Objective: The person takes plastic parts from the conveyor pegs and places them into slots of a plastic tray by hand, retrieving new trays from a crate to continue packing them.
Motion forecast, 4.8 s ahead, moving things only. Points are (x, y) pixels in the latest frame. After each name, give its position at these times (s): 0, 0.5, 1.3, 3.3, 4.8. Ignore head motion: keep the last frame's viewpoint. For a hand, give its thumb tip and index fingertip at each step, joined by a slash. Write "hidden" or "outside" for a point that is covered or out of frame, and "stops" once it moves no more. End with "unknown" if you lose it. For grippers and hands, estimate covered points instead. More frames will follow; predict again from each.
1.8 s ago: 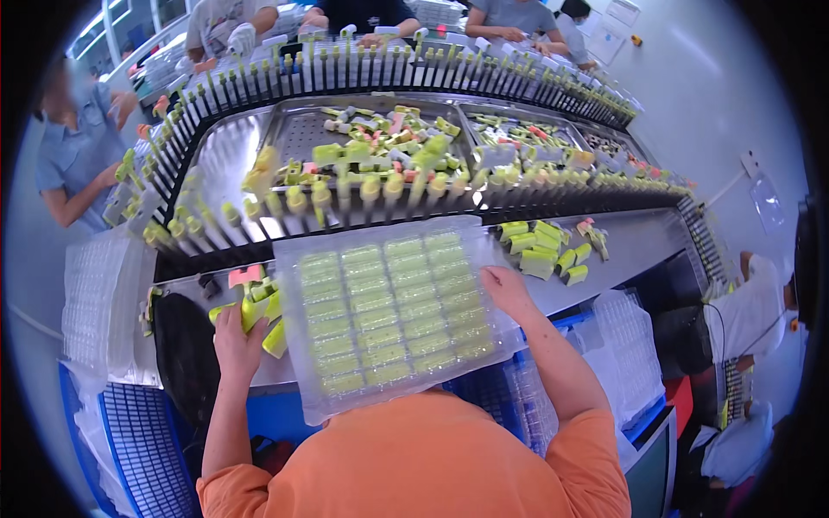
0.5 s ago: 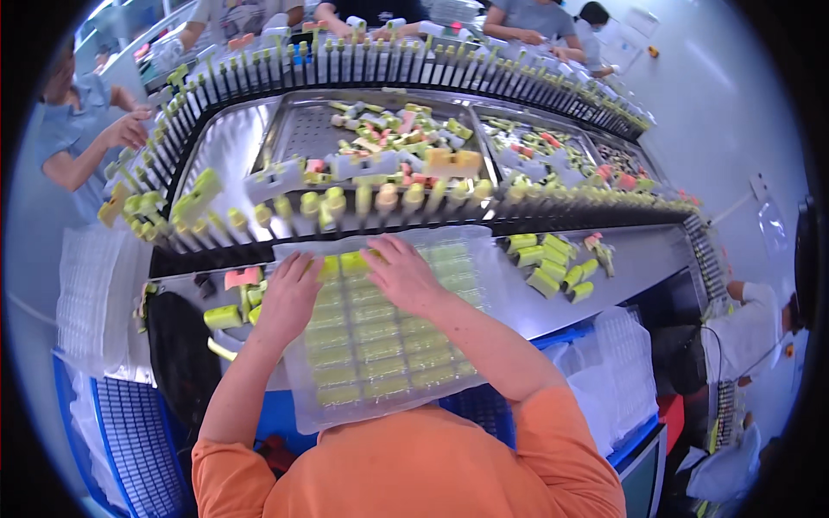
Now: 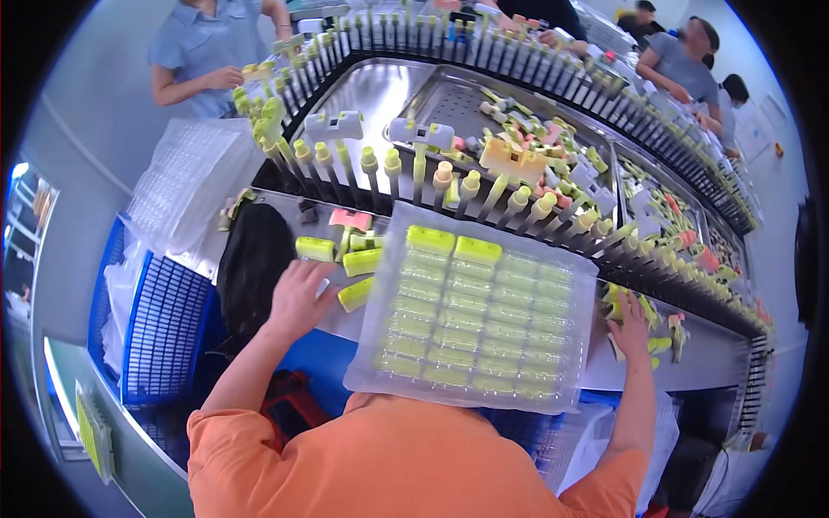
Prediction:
lime green plastic shell: (356, 294) (339, 290) (391, 259) (417, 250) (417, 250)
lime green plastic shell: hidden (601, 296) (597, 298) (465, 261) (465, 261)
lime green plastic shell: hidden hidden hidden (351, 263) (410, 288)
left hand: (333, 291)/(331, 269) (334, 303)/(334, 279) (385, 273)/(392, 247) (349, 278)/(347, 256) (306, 281)/(319, 258)
right hand: (611, 326)/(622, 292) (591, 316)/(607, 286) (592, 310)/(602, 286) (564, 321)/(571, 298) (526, 314)/(526, 294)

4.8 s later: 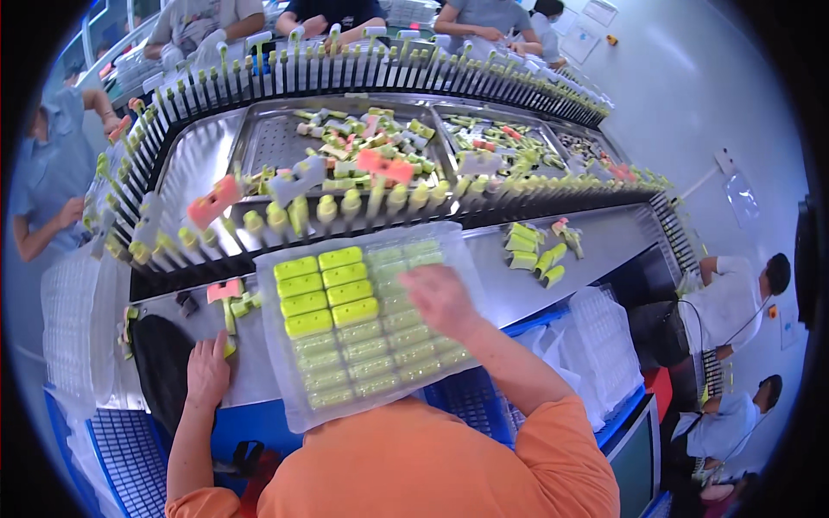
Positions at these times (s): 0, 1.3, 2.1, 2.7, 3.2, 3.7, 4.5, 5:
lime green plastic shell: (227, 347) (318, 341) stops
lime green plastic shell: hidden hidden (501, 246) (484, 261) (313, 357) stops
lime green plastic shell: hidden hidden (507, 240) (507, 266) (382, 341) (355, 351) (366, 347) (366, 347)
lime green plastic shell: hidden hidden hidden hidden hidden hidden (580, 166) (525, 167)
left hand: (222, 360)/(222, 334) (313, 370)/(313, 335) (315, 350)/(321, 320) (404, 333)/(425, 299) (319, 374)/(318, 340) (334, 394)/(321, 346) (503, 226)/(544, 189) (508, 178)/(506, 163)
right hand: (420, 294)/(410, 277) (373, 347)/(357, 326) (501, 260)/(511, 233) (495, 280)/(496, 265) (388, 359)/(375, 324) (352, 383)/(335, 338) (552, 286)/(560, 265) (548, 295)/(548, 273)

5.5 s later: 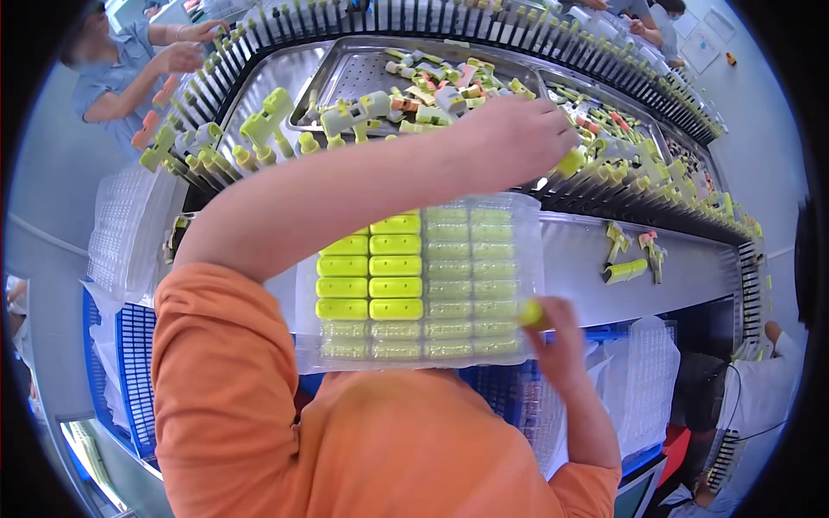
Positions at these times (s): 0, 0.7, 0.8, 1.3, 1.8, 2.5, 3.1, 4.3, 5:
lime green plastic shell: (569, 162) (343, 333) (345, 328) (338, 333) stops
lime green plastic shell: (530, 312) (392, 335) stops
lime green plastic shell: hidden hidden hidden (682, 182) (682, 182) (568, 254) (352, 353) stops
lime green plastic shell: (626, 271) (626, 271) (626, 271) (614, 276) (602, 280) (581, 297) (397, 356) (386, 363) (386, 363)
lime green plastic shell: hidden hidden hidden (643, 278) (636, 284) (620, 297) (461, 327) (473, 248) (445, 214)
left hand: (531, 164)/(555, 145) (330, 345)/(338, 324) (328, 342)/(337, 320) (309, 300)/(315, 285) (491, 233)/(509, 211) (578, 153)/(581, 144) (344, 366)/(352, 339) (336, 362)/(334, 328) (331, 362)/(329, 340)
right hand: (529, 329)/(536, 302) (572, 305)/(574, 278) (608, 300)/(615, 269) (608, 288)/(620, 269) (594, 292)/(607, 278) (572, 310)/(586, 292) (430, 368)/(423, 342) (474, 265)/(473, 234) (523, 299)/(528, 279)

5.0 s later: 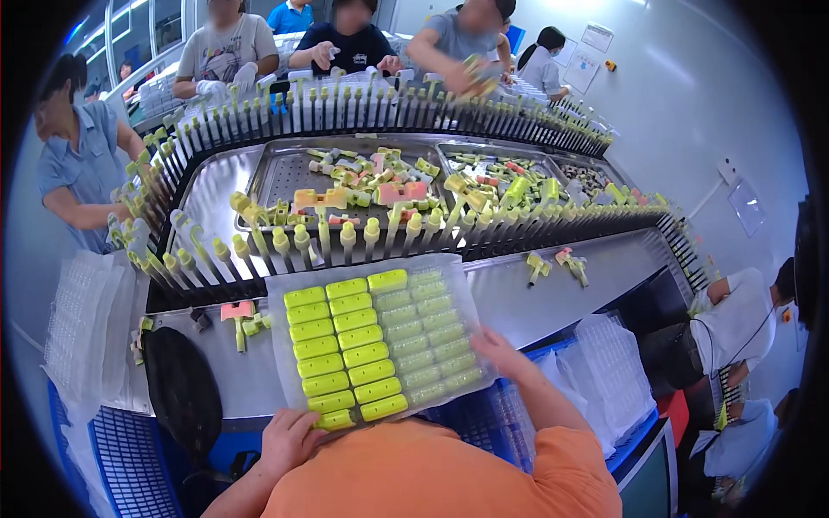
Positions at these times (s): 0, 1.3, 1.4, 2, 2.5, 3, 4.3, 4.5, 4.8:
lime green plastic shell: hidden (407, 235) (427, 259) (418, 277) (425, 277) stops
lime green plastic shell: hidden (349, 215) (339, 216) (402, 296) (392, 297) stops
lime green plastic shell: hidden hidden hidden hidden (446, 185) (365, 216) (403, 312) (401, 311) (397, 315)
lime green plastic shell: hidden hidden hidden hidden hidden (579, 197) (493, 193) (453, 268) (427, 291)
left hand: (322, 433)/(315, 412) (335, 222)/(339, 209) (321, 221)/(329, 212) (391, 309)/(394, 292) (459, 198)/(430, 182) (343, 228)/(357, 206) (396, 325)/(398, 303) (389, 325)/(390, 309) (389, 327)/(389, 318)
right hand: (469, 336)/(467, 321) (426, 240)/(415, 225) (439, 263)/(430, 246) (430, 289)/(426, 273) (553, 259)/(556, 250) (578, 183)/(591, 187) (501, 203)/(499, 186) (464, 275)/(455, 256) (440, 301)/(431, 284)

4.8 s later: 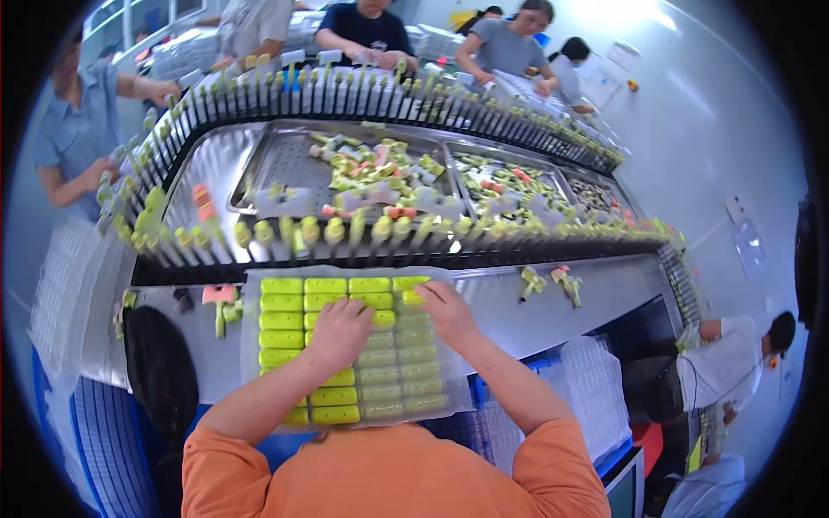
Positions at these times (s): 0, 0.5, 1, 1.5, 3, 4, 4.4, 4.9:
lime green plastic shell: hidden hidden hidden hidden (578, 209) (413, 296) (385, 334) (380, 337)
black pouch: (161, 366) (161, 366) (161, 366) (160, 362) (165, 351) (148, 344) stops
left hand: (370, 329)/(371, 320) (371, 329)/(372, 304) (373, 342)/(372, 298) (179, 364)/(134, 347) (164, 308)/(153, 272) (301, 320)/(303, 300) (371, 378)/(380, 332) (379, 383)/(387, 339)
right hand: (426, 308)/(419, 290) (407, 324)/(413, 296) (403, 330)/(419, 296) (421, 328)/(430, 295) (575, 248)/(570, 229) (431, 302)/(426, 278) (410, 337)/(403, 313) (595, 210)/(600, 222)

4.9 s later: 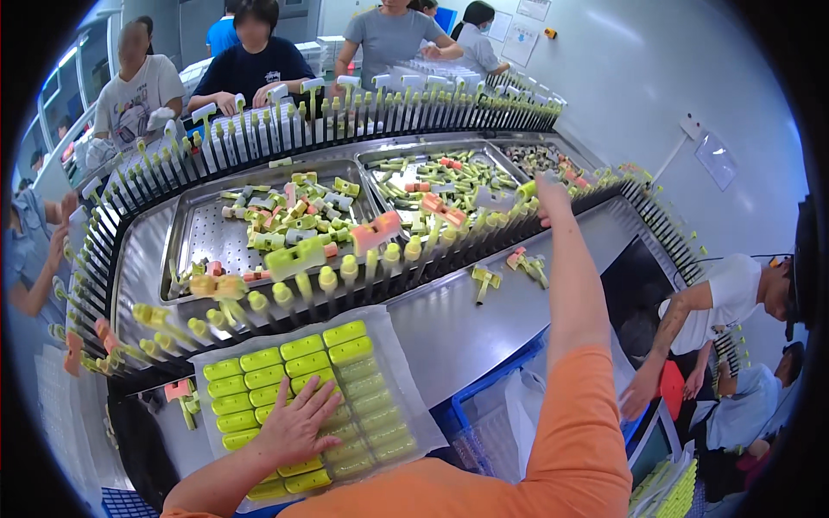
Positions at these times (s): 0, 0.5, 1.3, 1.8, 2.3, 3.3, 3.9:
lime green plastic shell: (527, 189) (489, 198) (359, 368) stops
left hand: (344, 442)/(339, 395) (342, 442)/(340, 396) (342, 413)/(331, 366) (333, 391)/(320, 345) (195, 419)/(189, 398) (231, 411)/(215, 385) (239, 414)/(223, 383)
right hand: (537, 182)/(547, 193) (493, 208)/(497, 194) (370, 382)/(362, 344) (352, 373)/(356, 335) (385, 374)/(378, 355) (382, 375)/(376, 357) (486, 455)/(516, 421)

